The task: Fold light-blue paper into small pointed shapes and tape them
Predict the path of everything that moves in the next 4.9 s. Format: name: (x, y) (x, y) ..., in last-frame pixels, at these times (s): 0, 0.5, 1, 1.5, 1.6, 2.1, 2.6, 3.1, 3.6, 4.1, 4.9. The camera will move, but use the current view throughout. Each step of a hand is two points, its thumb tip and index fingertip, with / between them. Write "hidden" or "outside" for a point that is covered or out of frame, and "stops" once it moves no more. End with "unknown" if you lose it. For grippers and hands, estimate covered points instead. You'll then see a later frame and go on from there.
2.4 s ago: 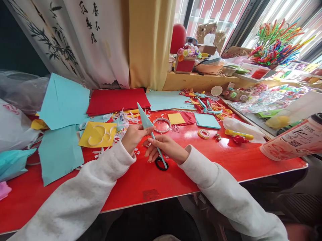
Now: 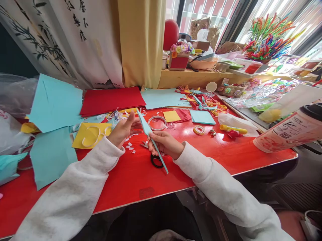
light-blue paper spear with rolled stem: (151, 138) (145, 133) (145, 132) (161, 105) (158, 105) (149, 113) (145, 117) (147, 118) (157, 114) (152, 117) (167, 109)
left hand: (136, 113)/(146, 122) (145, 121)/(145, 125) (147, 126)/(147, 127) (154, 127)/(156, 128) (156, 130)/(157, 127) (157, 135)/(157, 137) (157, 137)/(157, 136) (155, 137)/(155, 143) (156, 133)/(158, 136) (156, 135)/(157, 139) (158, 131)/(159, 125)
right hand: (150, 134)/(149, 141) (147, 140)/(143, 142) (147, 137)/(142, 145) (156, 119)/(151, 124) (155, 119)/(148, 122) (150, 125)/(142, 125) (147, 130)/(139, 129) (148, 130)/(145, 136) (153, 126)/(146, 130) (152, 129)/(144, 132) (161, 118)/(161, 129)

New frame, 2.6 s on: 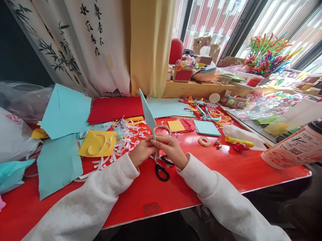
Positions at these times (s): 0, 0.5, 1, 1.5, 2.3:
light-blue paper spear with rolled stem: (152, 129) (154, 130) (164, 126) (159, 129) (173, 121)
left hand: (163, 149)/(163, 147) (161, 148)/(160, 155) (162, 144)/(163, 147) (162, 147)/(163, 151) (165, 143)/(166, 137)
right hand: (154, 142)/(146, 140) (154, 142)/(151, 148) (160, 138)/(152, 141) (159, 141)/(151, 144) (167, 130)/(167, 140)

